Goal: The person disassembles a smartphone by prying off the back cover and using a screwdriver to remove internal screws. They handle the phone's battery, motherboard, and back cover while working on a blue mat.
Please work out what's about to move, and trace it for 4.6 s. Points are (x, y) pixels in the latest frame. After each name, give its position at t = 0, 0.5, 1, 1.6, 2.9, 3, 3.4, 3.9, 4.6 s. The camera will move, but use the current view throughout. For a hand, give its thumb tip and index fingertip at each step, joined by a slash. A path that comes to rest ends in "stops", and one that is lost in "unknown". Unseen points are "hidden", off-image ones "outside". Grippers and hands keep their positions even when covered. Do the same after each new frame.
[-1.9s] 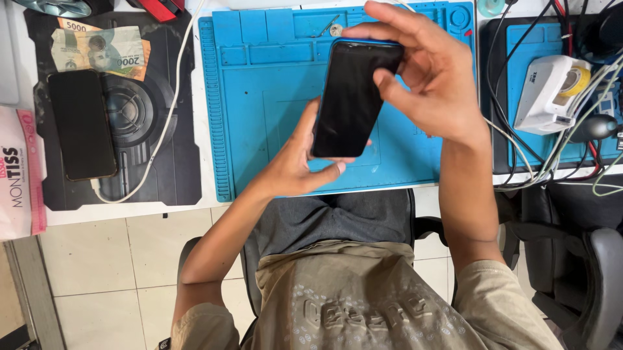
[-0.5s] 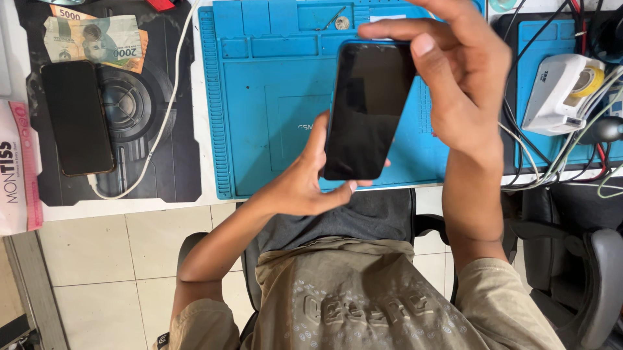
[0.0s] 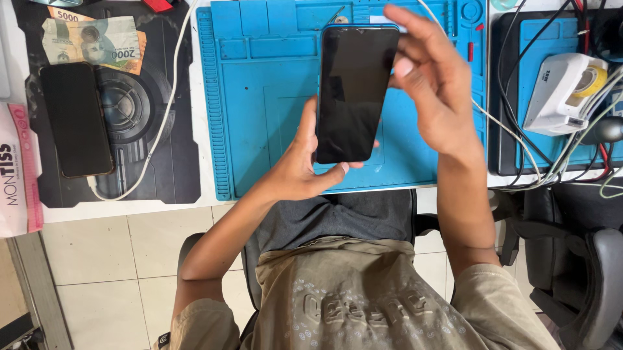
blue smartphone: (354, 93) (354, 69) (370, 61) (398, 31) (382, 43) (377, 48) (360, 88) (329, 110) (326, 134)
left hand: (345, 163)/(319, 89) (347, 146)/(333, 63) (355, 141)/(349, 55) (370, 130)/(363, 31) (368, 137)/(348, 35) (364, 137)/(346, 43) (320, 115)/(343, 72) (318, 139)/(323, 76) (306, 118)/(315, 115)
right hand: (393, 69)/(394, 14) (366, 140)/(390, 48) (401, 57)/outside outside (393, 89)/outside (394, 90)/outside (410, 69)/(392, 38) (374, 140)/(364, 82) (382, 103)/(385, 132)

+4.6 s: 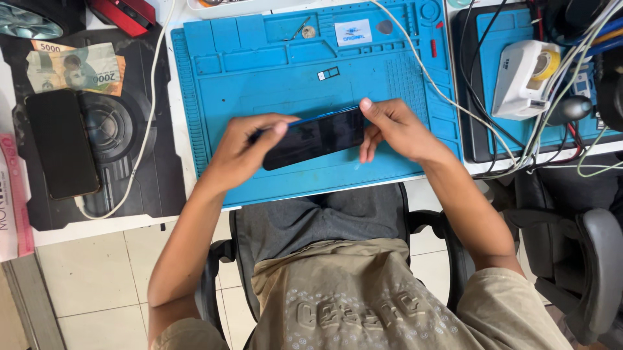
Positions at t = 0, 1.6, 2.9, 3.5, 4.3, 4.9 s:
small gray pry pick: (386, 27) hidden (360, 114) (356, 117) (353, 130) (353, 124)
left hand: (287, 121)/(297, 118) (289, 111)/(299, 105) (297, 123)/(310, 118) stops

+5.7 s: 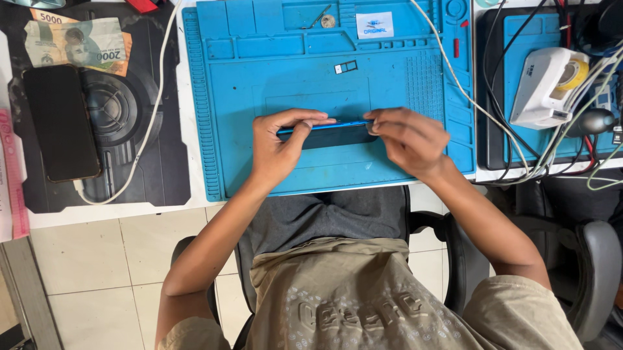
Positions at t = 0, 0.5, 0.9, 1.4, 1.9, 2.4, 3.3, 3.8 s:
right hand: (376, 121)/(378, 126) (375, 125)/(377, 127) (379, 124)/(379, 119) (381, 126)/(380, 120) (370, 127)/(373, 124) (379, 126)/(384, 121) (378, 128)/(381, 124) (362, 131)/(368, 134)

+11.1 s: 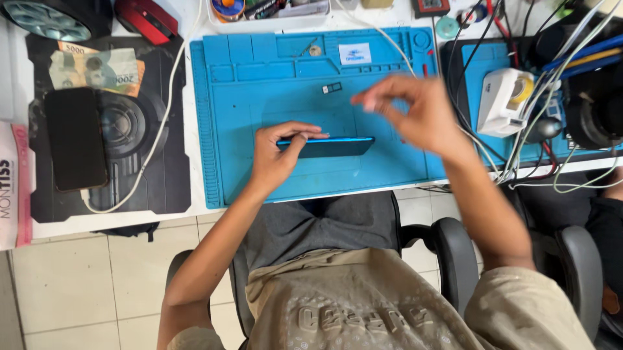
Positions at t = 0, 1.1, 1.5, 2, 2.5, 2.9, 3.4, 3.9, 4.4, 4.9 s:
small gray pry pick: hidden (366, 145) (351, 150) (344, 150) (341, 144) (345, 156) (350, 150) (343, 150) (354, 151) (350, 150)
left hand: (306, 131)/(317, 130) (303, 139)/(316, 138) (303, 138)/(315, 138) (302, 138)/(314, 137) (302, 137)/(313, 137) (323, 159)/(321, 144) stops
right hand: (380, 94)/(376, 88) (370, 145)/(369, 137) (354, 145)/(356, 148) (343, 147)/(349, 149) (347, 141)/(348, 141) (344, 154)/(351, 155) (355, 145)/(354, 145) (345, 145)/(348, 144) (358, 146)/(356, 146) (354, 147)/(351, 143)

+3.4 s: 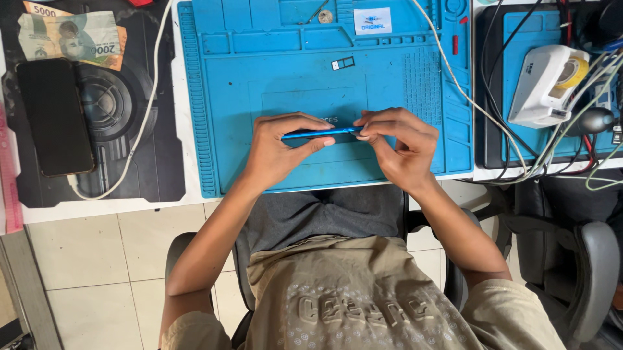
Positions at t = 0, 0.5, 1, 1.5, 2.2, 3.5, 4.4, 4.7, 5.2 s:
blue smartphone: (333, 132) (332, 135) (333, 136) (333, 136) (331, 134) (330, 133) (320, 131) (324, 135) (321, 136)
small gray pry pick: (359, 135) (352, 136) (363, 137) (359, 136) (346, 142) (340, 136) (326, 135) (336, 135) (329, 141)
right hand: (365, 129)/(364, 130) (354, 129)/(357, 130) (369, 131)/(367, 132) (364, 132)/(360, 128) (344, 142)/(351, 144) (344, 134)/(349, 137) (330, 133)/(334, 134) (339, 136)/(342, 138) (332, 142)/(336, 142)

